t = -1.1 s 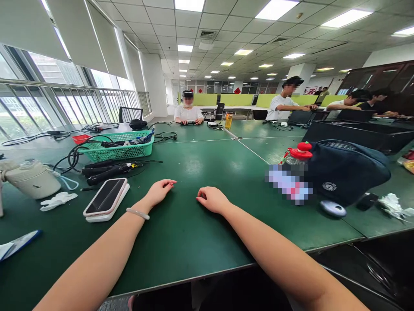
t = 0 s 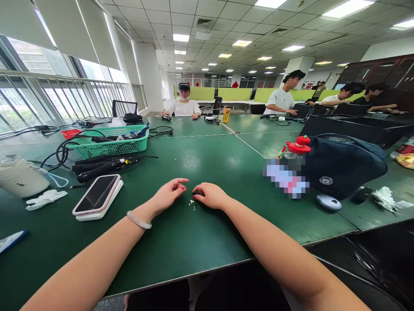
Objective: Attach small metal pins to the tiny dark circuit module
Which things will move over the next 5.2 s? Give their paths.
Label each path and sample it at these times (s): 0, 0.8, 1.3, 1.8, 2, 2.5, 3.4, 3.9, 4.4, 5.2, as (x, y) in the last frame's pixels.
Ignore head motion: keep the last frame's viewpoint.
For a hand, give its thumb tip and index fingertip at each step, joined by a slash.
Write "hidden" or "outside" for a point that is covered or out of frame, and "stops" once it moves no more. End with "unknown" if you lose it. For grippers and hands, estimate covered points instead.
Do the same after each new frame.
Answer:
left hand: (184, 186)/(186, 181) (188, 190)/(191, 192) (185, 191)/(190, 187) (189, 195)/(194, 188) (189, 197)/(193, 189) (189, 195)/(194, 188) (188, 195)/(192, 185) stops
right hand: (194, 197)/(193, 194) (192, 205)/(193, 203) (192, 198)/(193, 200) (192, 193)/(190, 194) (192, 193)/(190, 195) (193, 194)/(190, 194) (191, 190)/(189, 193) (192, 191)/(191, 194) stops

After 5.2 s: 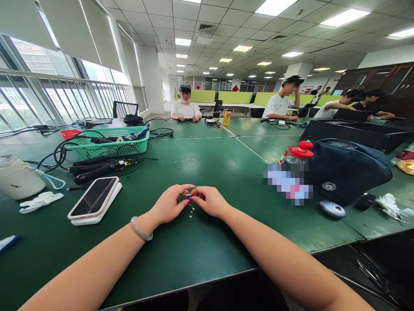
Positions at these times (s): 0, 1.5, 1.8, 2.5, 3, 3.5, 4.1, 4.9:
left hand: (189, 200)/(194, 188) (189, 201)/(194, 188) (187, 198)/(193, 189) (184, 195)/(188, 189) (186, 198)/(186, 192) (187, 199)/(186, 193) (187, 200)/(187, 194) (192, 205)/(190, 199)
right hand: (192, 198)/(190, 199) (193, 199)/(192, 200) (191, 203)/(195, 202) (191, 209)/(191, 210) (197, 200)/(195, 202) (200, 201)/(195, 201) (196, 208)/(197, 209) (190, 197)/(191, 199)

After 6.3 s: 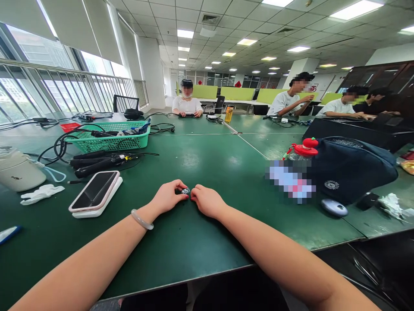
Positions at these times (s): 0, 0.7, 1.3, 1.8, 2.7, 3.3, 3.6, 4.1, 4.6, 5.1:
left hand: (187, 195)/(186, 191) (192, 200)/(191, 195) (190, 196)/(189, 191) (186, 190)/(184, 185) (191, 192)/(187, 188) (187, 187)/(187, 184) (189, 190)/(188, 186) (190, 193)/(188, 187) (193, 200)/(191, 192) (194, 203)/(191, 195)
right hand: (193, 198)/(193, 199) (193, 193)/(191, 195) (193, 194)/(191, 194) (184, 207)/(182, 204) (192, 190)/(191, 190) (201, 188)/(199, 187) (200, 193)/(201, 195) (201, 193)/(200, 195) (202, 188)/(202, 191) (195, 193)/(194, 194)

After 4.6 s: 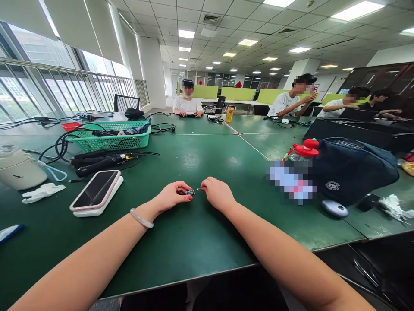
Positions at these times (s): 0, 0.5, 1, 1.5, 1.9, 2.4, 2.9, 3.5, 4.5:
left hand: (193, 199)/(191, 192) (195, 202)/(192, 195) (194, 200)/(191, 193) (192, 194)/(193, 187) (193, 194)/(196, 190) (176, 187)/(178, 183) (137, 182)/(143, 181) (146, 176)/(148, 174) (162, 175)/(163, 175)
right hand: (203, 188)/(202, 191) (195, 193)/(194, 194) (195, 191)/(193, 192) (193, 193)/(194, 189) (189, 198)/(192, 196) (194, 191)/(197, 193) (200, 188)/(200, 193) (201, 188)/(200, 193) (195, 202)/(194, 196)

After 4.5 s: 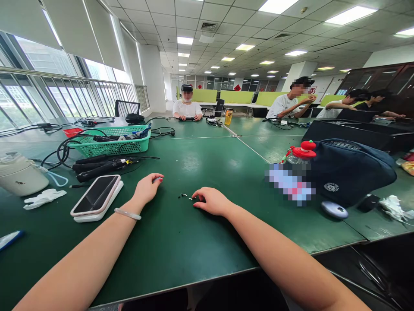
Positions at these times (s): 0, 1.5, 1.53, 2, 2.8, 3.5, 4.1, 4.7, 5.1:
left hand: (161, 179)/(163, 179) (190, 191)/(191, 194) (190, 192)/(191, 194) (192, 195)/(193, 196) (186, 188)/(189, 190) (190, 193)/(194, 187) (190, 197)/(196, 189) (191, 199)/(195, 186) (193, 201)/(196, 185)
right hand: (195, 205)/(193, 200) (190, 205)/(188, 194) (190, 205)/(188, 195) (191, 203)/(191, 202) (197, 191)/(194, 192) (192, 194)/(192, 197) (194, 193)/(194, 197) (193, 193)/(195, 197) (191, 196)/(193, 198)

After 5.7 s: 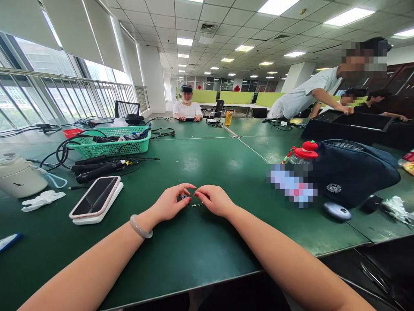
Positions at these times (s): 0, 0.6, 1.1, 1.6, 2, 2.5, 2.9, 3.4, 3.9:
right hand: (196, 194)/(195, 199) (198, 199)/(194, 200) (196, 204)/(195, 203) (198, 201)/(199, 202) (193, 199)/(193, 200) (204, 194)/(203, 195) (205, 193)/(205, 196) (194, 197)/(192, 199) (194, 197)/(192, 198)

